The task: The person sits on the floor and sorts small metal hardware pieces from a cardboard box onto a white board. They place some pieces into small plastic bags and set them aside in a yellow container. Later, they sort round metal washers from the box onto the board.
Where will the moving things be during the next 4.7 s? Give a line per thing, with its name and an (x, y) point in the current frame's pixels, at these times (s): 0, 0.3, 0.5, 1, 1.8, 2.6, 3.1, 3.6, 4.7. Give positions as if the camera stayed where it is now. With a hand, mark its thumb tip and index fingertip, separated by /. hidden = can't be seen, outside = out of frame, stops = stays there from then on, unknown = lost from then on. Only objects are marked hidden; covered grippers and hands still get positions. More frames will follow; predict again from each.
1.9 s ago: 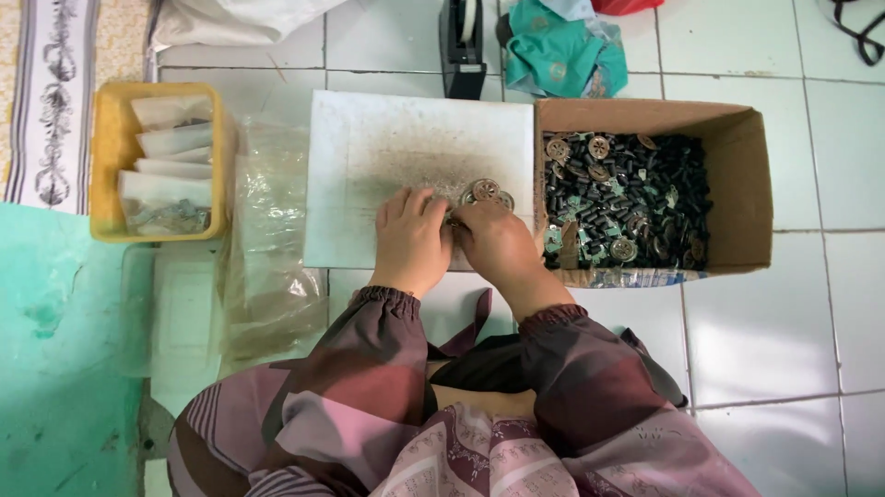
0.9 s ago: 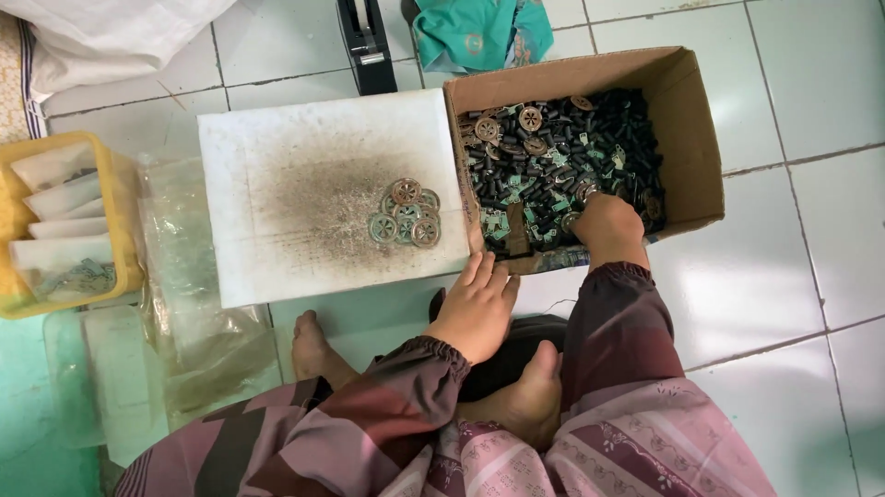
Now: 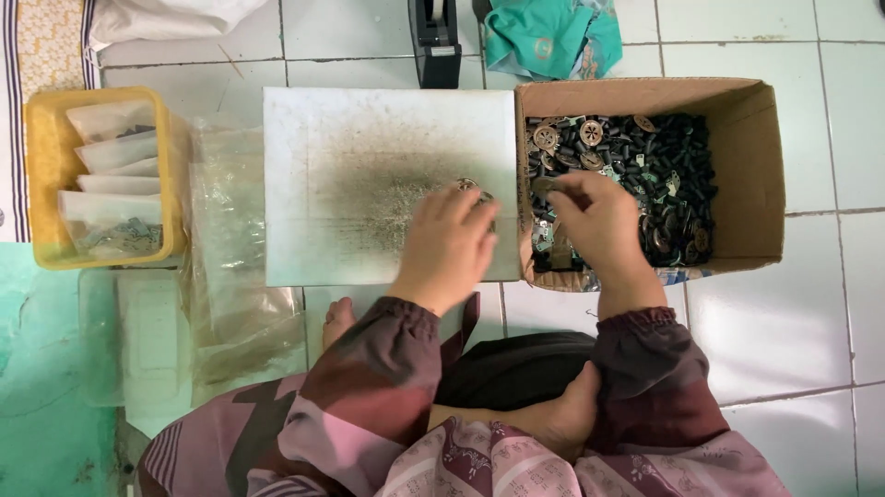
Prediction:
small clear plastic bag: hidden hidden hidden hidden hidden hidden hidden (228, 266) (397, 409)
round spoked metal disc: (545, 186) (435, 195) (438, 190) hidden hidden hidden hidden hidden hidden
round spoked bronze disc: (546, 138) (546, 138) (546, 138) (548, 140) (484, 191) hidden hidden hidden hidden
left hand: (491, 237)/(495, 210) (413, 198)/(416, 188) (425, 211)/(427, 201) (515, 240)/(522, 219) (441, 201)/(449, 177) (354, 352)/(350, 327) (221, 320)/(222, 312) (233, 302)/(227, 280) (362, 449)/(344, 462)
right hand: (554, 198)/(557, 183) (454, 196)/(448, 181) (451, 195)/(449, 183) (563, 151)/(556, 133) (498, 195)/(494, 170) (387, 360)/(377, 338) (341, 361)/(333, 349) (339, 363)/(334, 353) (442, 324)/(396, 323)

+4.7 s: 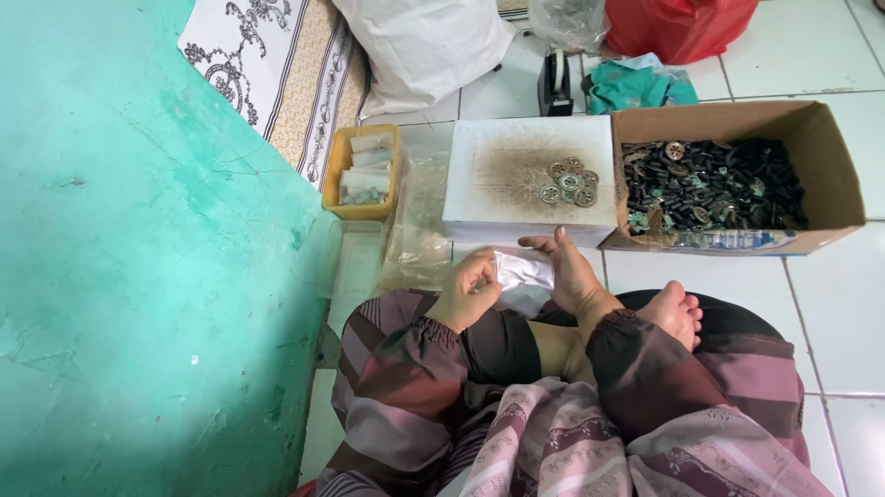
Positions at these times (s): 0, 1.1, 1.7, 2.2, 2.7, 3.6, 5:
small clear plastic bag: (523, 280) (565, 219) (558, 223) (549, 226) (555, 203) (557, 235) (564, 220)
left hand: (500, 284)/(489, 288) (545, 218)/(538, 190) (542, 213)/(553, 204) (534, 214)/(539, 220) (540, 189)/(559, 182) (533, 218)/(552, 213) (541, 218)/(562, 210)
right hand: (558, 228)/(523, 239) (596, 204)/(599, 197) (574, 206)/(573, 200) (560, 227)/(555, 219) (577, 169)/(564, 186) (593, 193)/(596, 179) (568, 194)/(579, 174)

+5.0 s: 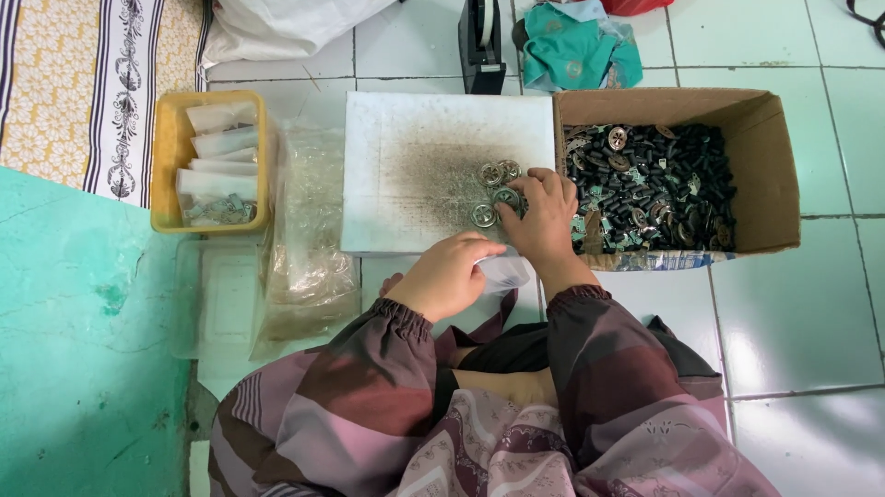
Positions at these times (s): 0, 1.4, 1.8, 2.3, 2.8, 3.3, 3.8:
small clear plastic bag: (503, 271) (497, 277) (493, 269) (498, 267) (493, 254) stops
round spoked silver disc: (483, 215) (483, 215) (483, 215) (483, 215) (483, 215) (489, 212) (485, 247)
left hand: (475, 270)/(500, 253) (465, 268)/(491, 246) (465, 262)/(490, 238) (469, 261)/(495, 240) (466, 251)/(492, 230) stops
right hand: (502, 211)/(516, 188) (521, 219)/(530, 210) (523, 237)/(532, 223) (513, 212)/(523, 191) (524, 226)/(530, 203) (502, 223)/(492, 199) (509, 233)/(518, 216)

